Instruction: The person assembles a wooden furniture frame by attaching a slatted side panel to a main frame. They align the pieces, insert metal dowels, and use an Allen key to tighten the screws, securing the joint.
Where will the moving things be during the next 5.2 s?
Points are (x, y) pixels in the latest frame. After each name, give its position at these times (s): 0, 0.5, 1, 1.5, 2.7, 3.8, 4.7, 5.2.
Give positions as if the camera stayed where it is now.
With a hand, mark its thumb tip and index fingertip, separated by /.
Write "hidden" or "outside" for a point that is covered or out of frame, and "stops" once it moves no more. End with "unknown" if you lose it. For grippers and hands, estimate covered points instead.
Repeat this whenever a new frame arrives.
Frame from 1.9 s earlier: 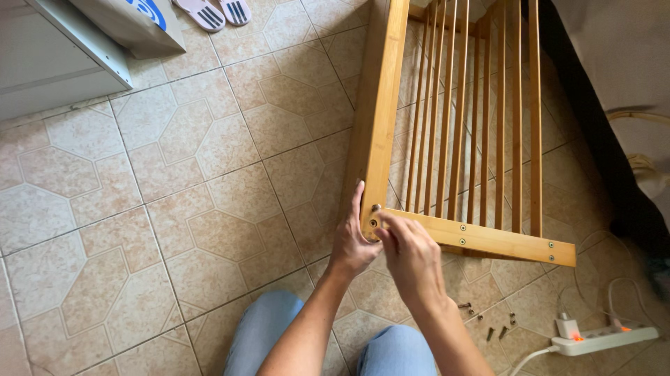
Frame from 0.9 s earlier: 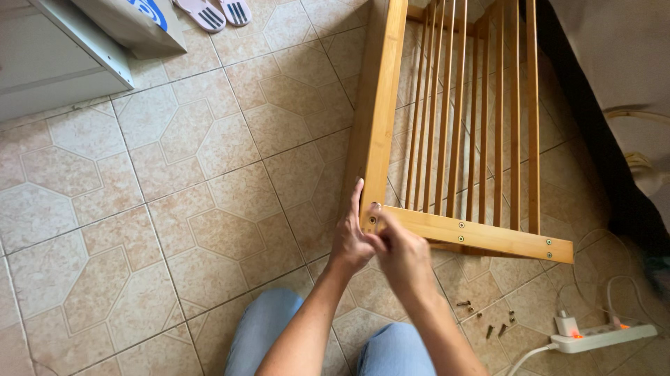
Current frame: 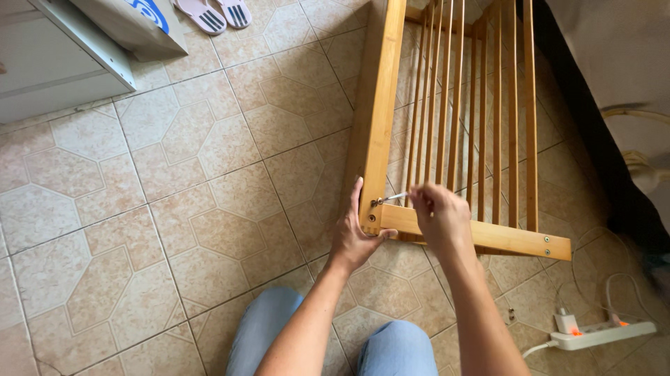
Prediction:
silver Allen key: (396, 196) (380, 197) (377, 181) (372, 179) (388, 202) hidden hidden hidden
metal screw: (377, 202) (380, 204) (375, 203) (375, 203) (380, 202) (375, 218) (379, 232) (379, 232)
left hand: (396, 232)/(356, 176) (389, 235)/(361, 184) (395, 233)/(357, 177) (396, 235)/(357, 179) (396, 234)/(356, 177) (380, 231)/(355, 178) (400, 235)/(356, 180) (399, 235)/(357, 182)
right hand: (410, 190)/(416, 196) (357, 199)/(373, 198) (370, 189)/(370, 164) (386, 201)/(372, 192) (382, 208)/(381, 197) (377, 225)/(375, 212) (411, 196)/(411, 191) (418, 187)/(418, 181)

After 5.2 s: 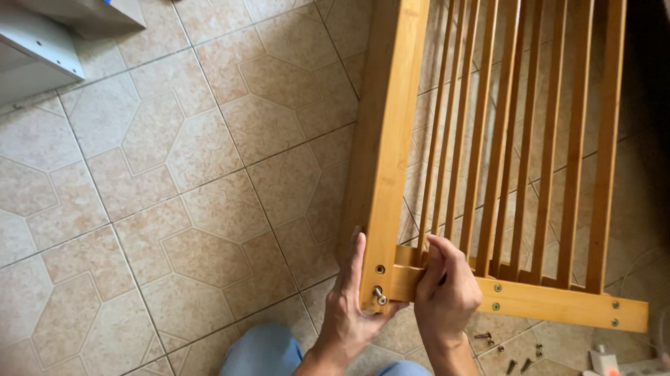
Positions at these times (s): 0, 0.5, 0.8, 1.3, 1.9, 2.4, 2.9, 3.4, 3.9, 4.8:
wooden slatted rack: (490, 159) (487, 160) (490, 161) (492, 160) (491, 160) (491, 161) (499, 166) (511, 181) (521, 190) (510, 189)
metal screw: (380, 297) (380, 297) (380, 297) (380, 297) (380, 297) (380, 297) (380, 297) (380, 297) (380, 297) (406, 313)
left hand: (408, 304)/(356, 234) (404, 298)/(356, 236) (403, 301)/(357, 242) (406, 189)/(365, 145) (400, 204)/(361, 150) (403, 200)/(361, 152) (418, 343)/(361, 235) (412, 316)/(363, 245) (420, 318)/(368, 255) (422, 314)/(376, 251)
right hand: (437, 246)/(437, 238) (439, 241)/(441, 233) (432, 256)/(434, 252) (436, 254)/(436, 254) (450, 247)/(447, 248) (449, 244)/(446, 245) (441, 286)/(435, 277) (428, 325)/(436, 306) (444, 332)/(449, 322) (421, 325)/(418, 314)

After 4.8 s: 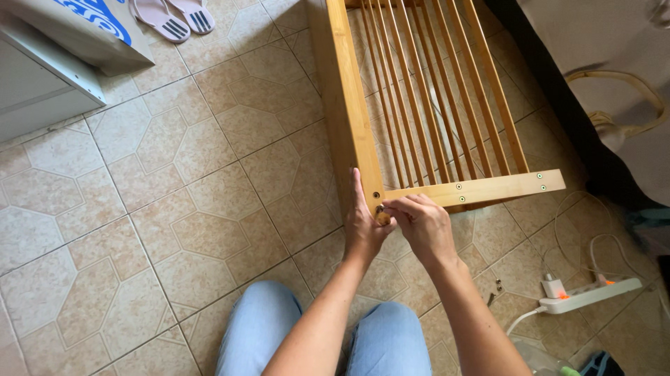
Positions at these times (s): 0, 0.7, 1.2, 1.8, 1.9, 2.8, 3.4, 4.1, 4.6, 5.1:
wooden slatted rack: (429, 102) (444, 113) (434, 114) (428, 97) (423, 95) (422, 104) stops
silver Allen key: hidden hidden hidden (405, 214) (395, 212) (437, 213) (399, 197) (396, 203) (392, 203) (418, 194)
metal screw: (380, 210) (365, 203) stops
metal screw: (460, 272) (460, 272) (464, 268) (385, 180) (370, 178) (365, 181) (365, 181) (365, 190) (366, 192) (361, 190)
left hand: (394, 218)/(352, 169) (389, 220)/(347, 195) (376, 213)/(354, 202) (380, 207)/(340, 175) (377, 207)/(342, 174) (339, 204)/(325, 163) (370, 143)/(334, 98) (368, 141)/(331, 95) (368, 143)/(333, 102) (368, 146)/(333, 107)
right hand: (389, 207)/(386, 201) (464, 277)/(470, 281) (452, 265)/(458, 268) (390, 190)/(392, 177) (379, 188)/(381, 174) (437, 179)/(431, 172) (404, 164)/(397, 163) (365, 181)/(385, 194) (361, 188)/(368, 187) (396, 175)/(396, 171)

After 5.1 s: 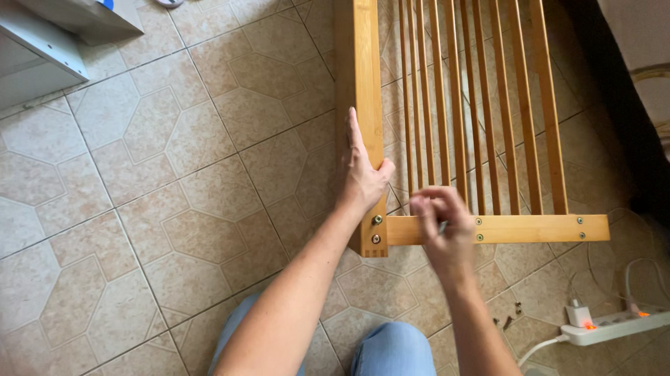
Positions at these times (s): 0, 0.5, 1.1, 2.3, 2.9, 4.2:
wooden slatted rack: (459, 120) (467, 117) (487, 124) (456, 87) (434, 127) (435, 141)
silver Allen key: (442, 227) (456, 250) (429, 195) (408, 185) (379, 193) (381, 193)
metal screw: (377, 219) (377, 219) (377, 219) (377, 219) (375, 198) (377, 194)
left hand: (385, 160)/(347, 109) (413, 249)/(346, 179) (394, 242)/(339, 172) (388, 222)/(346, 149) (386, 230)/(345, 154) (391, 229)/(346, 154)
right hand: (417, 201)/(418, 195) (461, 225)/(465, 199) (426, 199)/(426, 172) (414, 189)/(413, 185) (386, 195)/(381, 187) (388, 192)/(385, 188)

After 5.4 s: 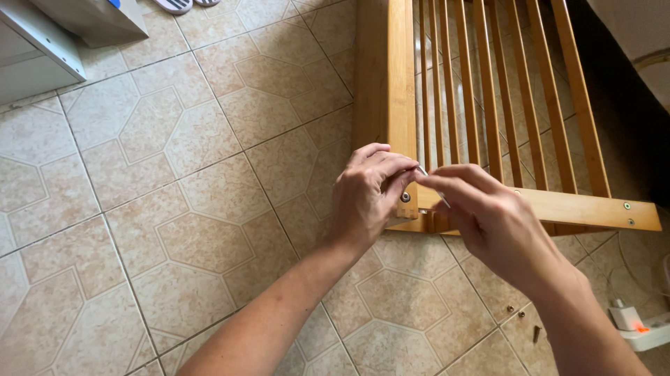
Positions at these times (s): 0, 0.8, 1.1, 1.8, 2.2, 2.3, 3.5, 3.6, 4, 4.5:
silver Allen key: (432, 185) (391, 132) (422, 163) (404, 141) (408, 147) (409, 147) (419, 155) (425, 165) (424, 162) (422, 158)
left hand: (417, 172)/(414, 162) (424, 218)/(380, 143) (420, 217)/(376, 145) (421, 217)/(379, 144) (419, 213)/(378, 144) (417, 213)/(377, 142) (422, 210)/(379, 138) (424, 206)/(377, 137) (422, 210)/(397, 166) (420, 211)/(377, 140)
right hand: (450, 205)/(420, 187) (399, 127)/(391, 120) (425, 142)/(443, 150) (384, 124)/(388, 137) (424, 144)/(407, 132) (413, 152)/(400, 138) (439, 135)/(463, 150) (445, 179)/(455, 191) (368, 174)/(370, 173) (435, 142)/(455, 149)

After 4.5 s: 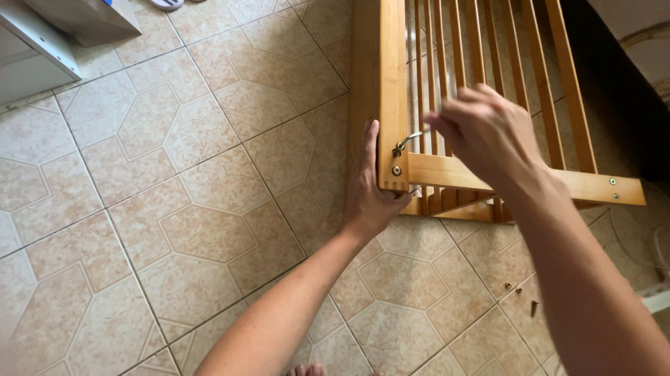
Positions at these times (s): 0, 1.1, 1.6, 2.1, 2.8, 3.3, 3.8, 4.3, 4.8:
wooden slatted rack: (474, 94) (474, 88) (476, 85) (478, 84) (475, 88) (476, 93) (475, 91) (477, 85) (482, 81)
silver Allen key: (415, 136) hidden (413, 130) (412, 142) (410, 160) (402, 141) (405, 148) (402, 137) (409, 162)
right hand: (426, 119)/(446, 126) (372, 130)/(377, 124) (425, 107)/(440, 116) (361, 156)/(375, 147) (419, 187)/(433, 189) (385, 119)/(391, 116) (422, 184)/(401, 155) (381, 99)/(386, 102) (415, 201)/(421, 190)

